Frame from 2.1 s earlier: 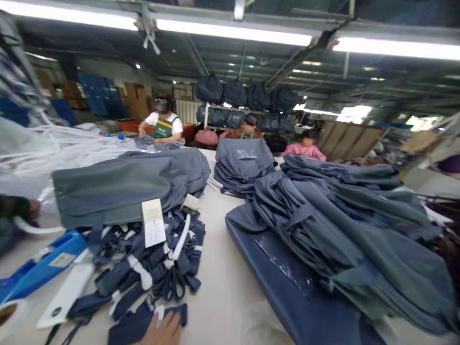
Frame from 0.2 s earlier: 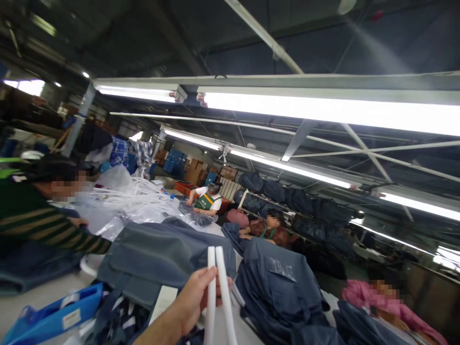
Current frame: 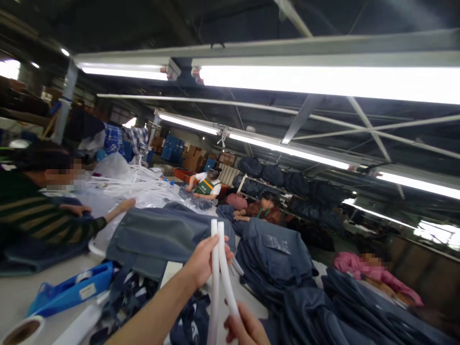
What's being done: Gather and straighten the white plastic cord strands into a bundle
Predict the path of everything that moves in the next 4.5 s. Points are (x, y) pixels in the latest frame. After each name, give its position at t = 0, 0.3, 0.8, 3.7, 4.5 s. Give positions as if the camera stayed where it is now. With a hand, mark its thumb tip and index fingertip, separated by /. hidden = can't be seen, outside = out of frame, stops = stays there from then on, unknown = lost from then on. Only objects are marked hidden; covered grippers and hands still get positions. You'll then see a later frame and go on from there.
bundle of white plastic cords: (219, 278) (228, 301) (231, 291) (227, 253) (227, 268)
left hand: (222, 233)/(226, 238) (224, 221)/(227, 224) (225, 230)/(232, 231) (242, 234)/(240, 239) (235, 213)/(235, 208)

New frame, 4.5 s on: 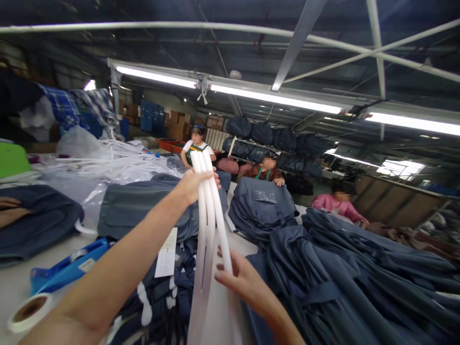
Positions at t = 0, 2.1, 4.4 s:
bundle of white plastic cords: (211, 230) (206, 220) (170, 195)
left hand: (215, 175)/(215, 170) (227, 193)/(223, 190) (177, 93)/(187, 93)
right hand: (214, 269)/(215, 244) (285, 205)/(270, 206) unknown

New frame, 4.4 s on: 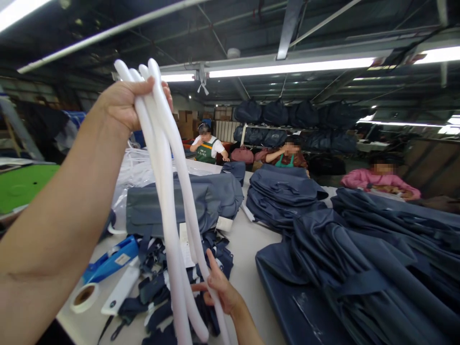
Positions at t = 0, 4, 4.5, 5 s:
bundle of white plastic cords: (171, 192) (155, 194) (254, 221) (250, 243)
left hand: (157, 83)/(165, 80) (165, 153)/(167, 151) (276, 170)/(270, 159) (285, 173)/(280, 162)

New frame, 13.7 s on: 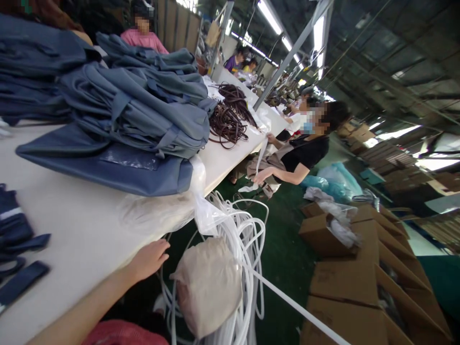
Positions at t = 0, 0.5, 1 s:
left hand: (167, 257)/(172, 253) (201, 201)/(206, 194) (189, 197)/(192, 192)

